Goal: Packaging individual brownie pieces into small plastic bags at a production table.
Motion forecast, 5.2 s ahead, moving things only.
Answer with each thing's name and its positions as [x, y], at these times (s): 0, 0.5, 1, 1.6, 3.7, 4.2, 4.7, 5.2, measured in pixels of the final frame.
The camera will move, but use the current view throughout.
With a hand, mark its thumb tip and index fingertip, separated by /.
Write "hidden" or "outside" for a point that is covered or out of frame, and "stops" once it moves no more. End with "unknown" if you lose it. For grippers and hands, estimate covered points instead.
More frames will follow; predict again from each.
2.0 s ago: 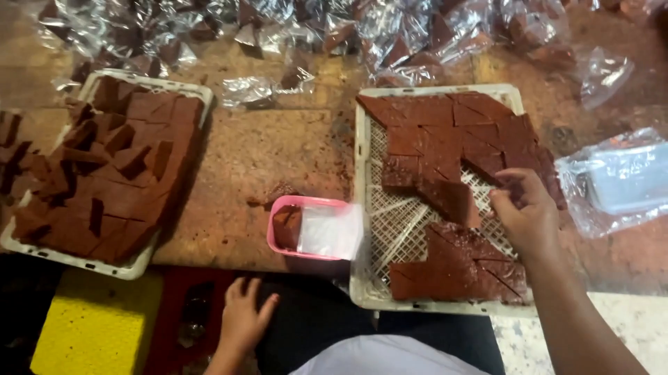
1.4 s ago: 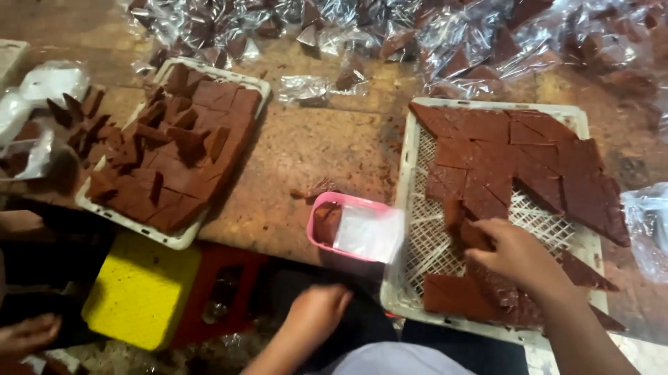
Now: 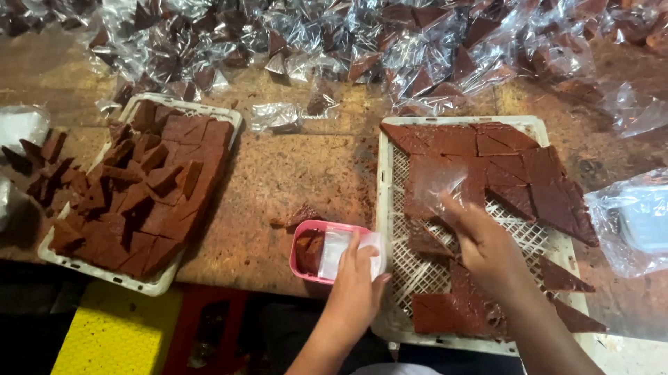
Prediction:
triangular brownie piece: [428, 240] [407, 254] [429, 255] [425, 269] hidden hidden hidden hidden
triangular brownie piece: [562, 276] [562, 276] [562, 276] [562, 276] [489, 271] hidden hidden hidden
triangular brownie piece: hidden hidden hidden hidden hidden hidden [590, 289] [473, 279]
small clear plastic bag: [353, 255] [363, 253] [368, 256] [394, 228] hidden hidden hidden hidden
left hand: [384, 273]/[376, 257] [365, 278]/[377, 247] [361, 267]/[362, 229] [418, 269]/[427, 242] unknown
right hand: [454, 230]/[440, 193] [422, 271]/[407, 251] [466, 233]/[490, 226] [437, 292]/[417, 263] [533, 272]/[508, 258] [563, 269]/[546, 222] [582, 306]/[579, 282] [477, 286]/[468, 271]

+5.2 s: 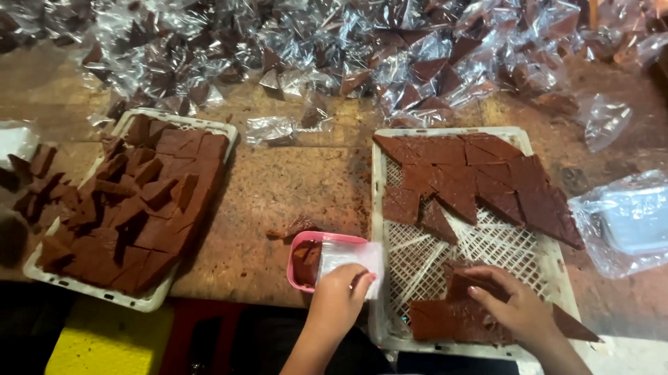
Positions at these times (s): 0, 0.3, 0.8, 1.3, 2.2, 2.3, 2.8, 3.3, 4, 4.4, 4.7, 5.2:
triangular brownie piece: [572, 326] [572, 326] [572, 326] [572, 326] [572, 326] [572, 326] [572, 326] [572, 326] [529, 297] [459, 284] [405, 274] [411, 239]
triangular brownie piece: [468, 283] [393, 281] [428, 287] [411, 278] hidden hidden hidden hidden hidden hidden hidden hidden
triangular brownie piece: hidden hidden hidden hidden [427, 323] [427, 323] [431, 320] [409, 253] hidden hidden hidden hidden
scored brownie slab section: [475, 312] [475, 312] [475, 312] [475, 312] [439, 243] [426, 241] [444, 235] stops
small clear plastic bag: [353, 262] [373, 269] [397, 291] [413, 269] hidden hidden hidden hidden hidden hidden hidden hidden
small clear plastic bag: hidden hidden hidden hidden [361, 241] [355, 238] [359, 238] [410, 253] hidden hidden hidden hidden
left hand: [372, 275]/[367, 281] [374, 292]/[393, 258] [393, 283]/[395, 270] [435, 320]/[447, 290] [365, 236]/[366, 221] [369, 241]/[365, 232] [366, 252]/[371, 248] [425, 320]/[447, 283] outside [123, 347]/[128, 359] [374, 245]/[369, 253] [367, 257]/[379, 243]
right hand: [472, 290]/[462, 275] [416, 305]/[392, 284] [459, 307]/[445, 299] [432, 305]/[436, 289] [438, 281]/[458, 239] [437, 274]/[456, 229] [427, 337]/[417, 303] [435, 291]/[428, 270] [516, 301]/[533, 313] [465, 294]/[451, 283] [424, 290]/[409, 269] [433, 262]/[428, 247]

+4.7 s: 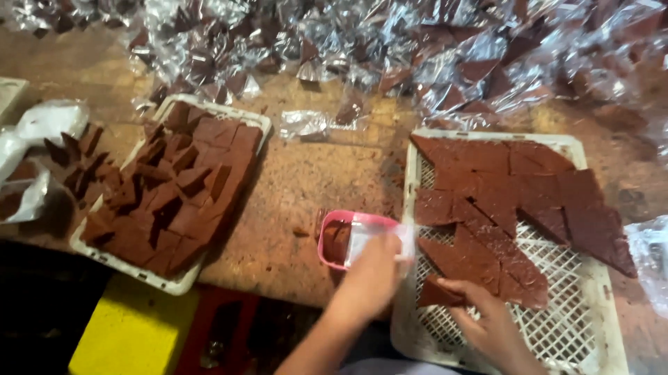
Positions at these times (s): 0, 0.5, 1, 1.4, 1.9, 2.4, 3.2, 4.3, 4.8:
triangular brownie piece: [438, 293] [448, 259] [463, 245] hidden hidden hidden hidden hidden hidden
triangular brownie piece: hidden hidden hidden [528, 229] [442, 251] hidden hidden hidden hidden
triangular brownie piece: hidden hidden hidden hidden [550, 287] [536, 286] [518, 284] hidden hidden
triangular brownie piece: hidden hidden hidden [519, 294] [519, 294] [519, 294] [519, 294] [519, 294] [438, 272]
small clear plastic bag: [384, 240] [387, 247] [465, 247] hidden hidden hidden hidden hidden hidden
small clear plastic bag: hidden hidden hidden [384, 245] [447, 249] hidden hidden hidden hidden
small clear plastic bag: hidden hidden hidden hidden [387, 246] [388, 246] [531, 302] hidden hidden
small clear plastic bag: hidden hidden hidden hidden hidden hidden [386, 246] [389, 243] [434, 259]
left hand: [404, 256]/[397, 263] [396, 267]/[410, 254] [410, 268]/[417, 249] [395, 265]/[400, 261] [470, 297]/[489, 268] [390, 260]/[395, 257] [486, 342]/[497, 316] [398, 275]/[397, 273] [428, 286]/[445, 252]
right hand: [453, 307]/[439, 283] [466, 281]/[463, 264] [485, 265]/[465, 242] [516, 253]/[529, 232] [463, 279]/[452, 280] [531, 301]/[537, 289] [505, 305]/[506, 254] [522, 271]/[533, 242] [467, 316]/[450, 275]

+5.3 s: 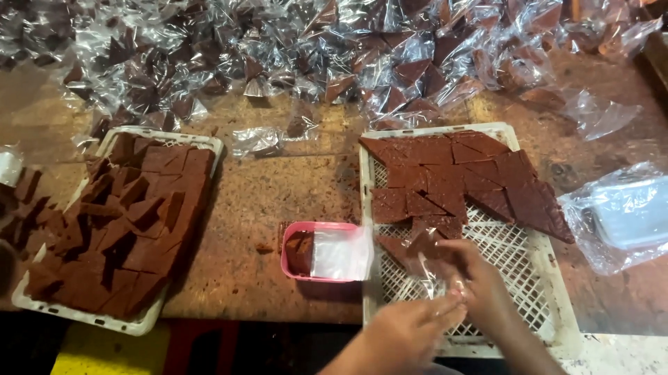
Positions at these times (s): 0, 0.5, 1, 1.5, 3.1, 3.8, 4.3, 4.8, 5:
triangular brownie piece: hidden hidden hidden hidden hidden [421, 228] [447, 233] [425, 248] [425, 248]
small clear plastic bag: [341, 253] [347, 250] [376, 234] hidden hidden hidden hidden hidden hidden
small clear plastic bag: hidden hidden hidden hidden [340, 250] [346, 296] [347, 313] [345, 337] [343, 342]
left hand: [432, 322]/[452, 305] [360, 263]/[364, 263] [388, 277]/[401, 241] [362, 269]/[362, 271] [343, 271]/[348, 258] [326, 288]/[322, 287] [342, 297]/[343, 295] [346, 324]/[347, 320] [340, 321]/[347, 318]
right hand: [447, 275]/[442, 259] [443, 237]/[457, 234] [402, 274]/[392, 253] [443, 218]/[448, 193] [548, 124]/[538, 116] [411, 248]/[422, 235] [446, 230]/[451, 224] [427, 206]/[421, 203] [432, 189]/[422, 186]

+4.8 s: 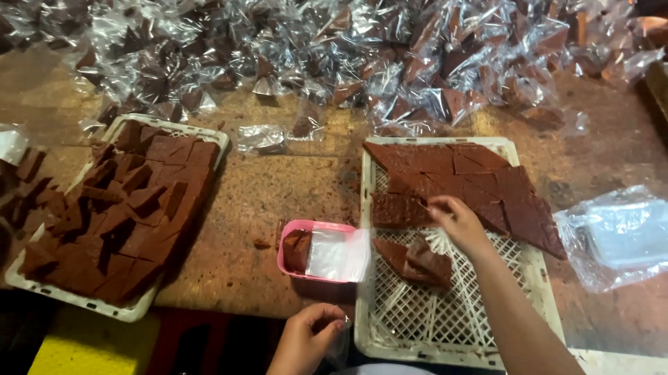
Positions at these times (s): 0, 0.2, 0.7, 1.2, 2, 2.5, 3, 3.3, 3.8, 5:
triangular brownie piece: [417, 211] [421, 212] [415, 223] [422, 234] hidden hidden hidden hidden hidden hidden
triangular brownie piece: hidden hidden hidden hidden [407, 293] [385, 258] hidden hidden hidden hidden
triangular brownie piece: hidden hidden hidden hidden [439, 271] [439, 271] [439, 271] [455, 274] [416, 271] hidden
small clear plastic bag: [338, 339] [337, 343] [328, 346] [356, 307] hidden hidden hidden hidden hidden hidden
small clear plastic bag: hidden hidden hidden hidden [339, 251] [363, 255] hidden hidden hidden hidden
small clear plastic bag: hidden hidden hidden hidden hidden hidden [342, 251] [346, 254] [382, 272] hidden
left hand: [341, 326]/[341, 321] [335, 322]/[342, 320] [326, 327]/[335, 317] [343, 296]/[368, 284] [356, 273]/[359, 266] [362, 276]/[375, 242] [358, 276]/[365, 266] [353, 267]/[360, 267] [390, 288]/[395, 253] [381, 273]/[386, 263]
right hand: [429, 215]/[423, 212] [434, 199]/[424, 196] [422, 231]/[418, 222] [417, 239]/[417, 222] [440, 255]/[429, 233] [410, 290]/[386, 259] [445, 253]/[450, 217] [443, 277]/[453, 262] [401, 282]/[417, 261] [441, 258]/[435, 230]

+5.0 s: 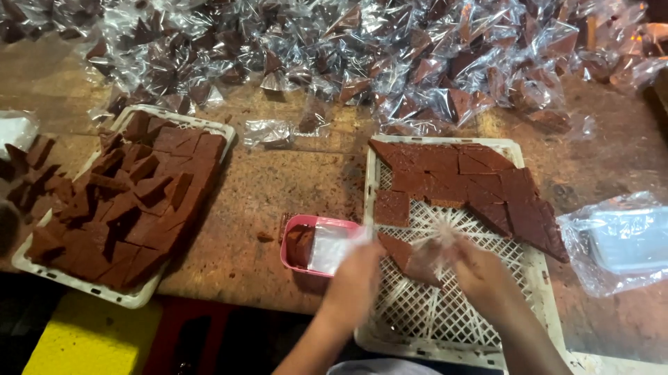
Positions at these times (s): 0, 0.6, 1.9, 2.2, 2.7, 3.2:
triangular brownie piece: [396, 250] [408, 268] [307, 196] stops
triangular brownie piece: hidden hidden hidden [388, 208] [395, 200] [383, 251]
small clear plastic bag: [339, 248] [355, 258] [290, 194] stops
small clear plastic bag: hidden hidden [353, 252] [379, 245] hidden hidden
small clear plastic bag: hidden hidden hidden [331, 254] [337, 261] [395, 256]
left hand: [384, 270]/[389, 260] [361, 269]/[374, 255] [355, 273]/[366, 240] [385, 292]/[406, 259] [316, 276]/[308, 247] [392, 318]/[418, 285]
right hand: [444, 256]/[439, 228] [430, 285]/[422, 268] [403, 266]/[390, 243] [393, 253]/[389, 245] [402, 215]/[406, 207] [405, 277]/[397, 253]

